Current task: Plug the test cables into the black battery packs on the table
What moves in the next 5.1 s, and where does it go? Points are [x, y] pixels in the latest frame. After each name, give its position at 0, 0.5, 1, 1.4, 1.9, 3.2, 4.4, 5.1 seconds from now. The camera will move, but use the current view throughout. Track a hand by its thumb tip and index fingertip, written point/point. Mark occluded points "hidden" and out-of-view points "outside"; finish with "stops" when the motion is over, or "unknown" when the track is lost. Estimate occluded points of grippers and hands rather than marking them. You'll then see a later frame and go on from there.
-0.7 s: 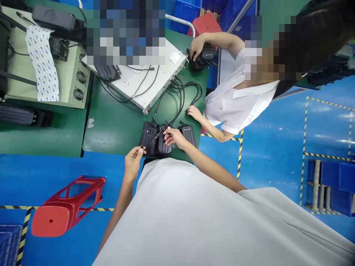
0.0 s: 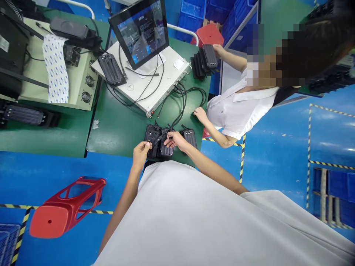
left hand: [150, 143]/[151, 145] [160, 140]/[160, 143] [159, 141]/[160, 144] [159, 141]/[160, 143] [159, 139]/[160, 142] [153, 141]/[155, 140] [155, 140]/[157, 143] [156, 139]/[156, 144]
right hand: [165, 131]/[167, 137] [163, 129]/[161, 135] [163, 127]/[159, 133] [163, 126]/[159, 133] [162, 126]/[158, 131] [184, 128]/[182, 135] [157, 128]/[158, 129] [156, 129]/[158, 130]

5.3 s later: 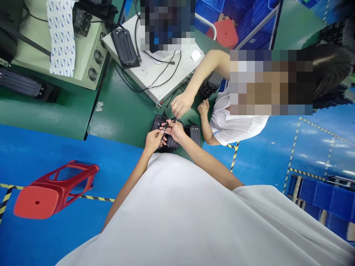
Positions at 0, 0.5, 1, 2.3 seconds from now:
black test cable: [169, 120] [168, 122] [166, 133] [186, 110]
black test cable: [177, 120] [178, 119] hidden [197, 109]
left hand: [165, 129]/[164, 135] [166, 130]/[165, 136] [167, 134]/[164, 134] [167, 137]/[163, 134]
right hand: [167, 120]/[168, 121] [167, 120]/[168, 121] [168, 124]/[167, 122] [193, 124]/[187, 125]

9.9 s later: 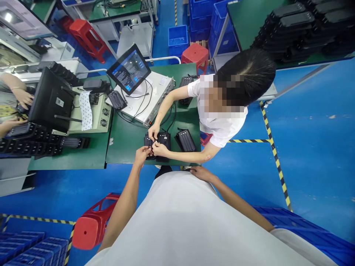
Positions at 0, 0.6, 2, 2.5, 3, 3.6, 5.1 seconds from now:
black test cable: [168, 118] [166, 122] [150, 130] [158, 116] [157, 119] stops
left hand: [153, 148]/[151, 148] [150, 147]/[151, 148] [148, 143]/[152, 146] stops
right hand: [190, 170]/[190, 171] [175, 148]/[175, 153] [154, 126]/[156, 134] [146, 130]/[147, 132] [148, 132]/[149, 136] [149, 134]/[151, 137] [151, 135]/[150, 139]

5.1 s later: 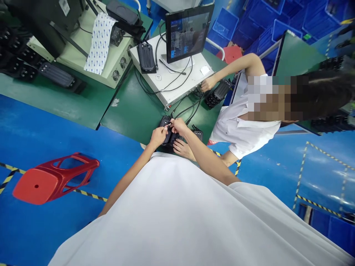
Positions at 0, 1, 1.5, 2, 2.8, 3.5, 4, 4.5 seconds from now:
left hand: [167, 128]/[167, 134] [167, 130]/[165, 135] [167, 128]/[165, 134] [170, 128]/[167, 131] [169, 129]/[166, 130] [169, 129]/[168, 128] [176, 134]/[174, 136] [177, 134]/[175, 138]
right hand: [171, 120]/[170, 123] [172, 116]/[172, 123] [168, 117]/[171, 122] [168, 115]/[172, 121] [179, 129]/[178, 132] stops

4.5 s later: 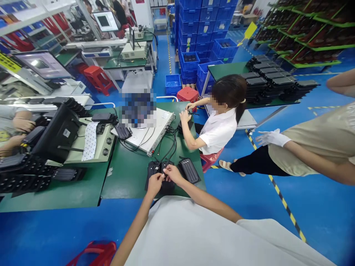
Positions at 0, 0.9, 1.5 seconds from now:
left hand: [164, 177]/[165, 181] [147, 168]/[148, 167] [144, 137]/[141, 133]
right hand: [163, 171]/[166, 172] [175, 176]/[173, 179] [206, 189]/[204, 189]

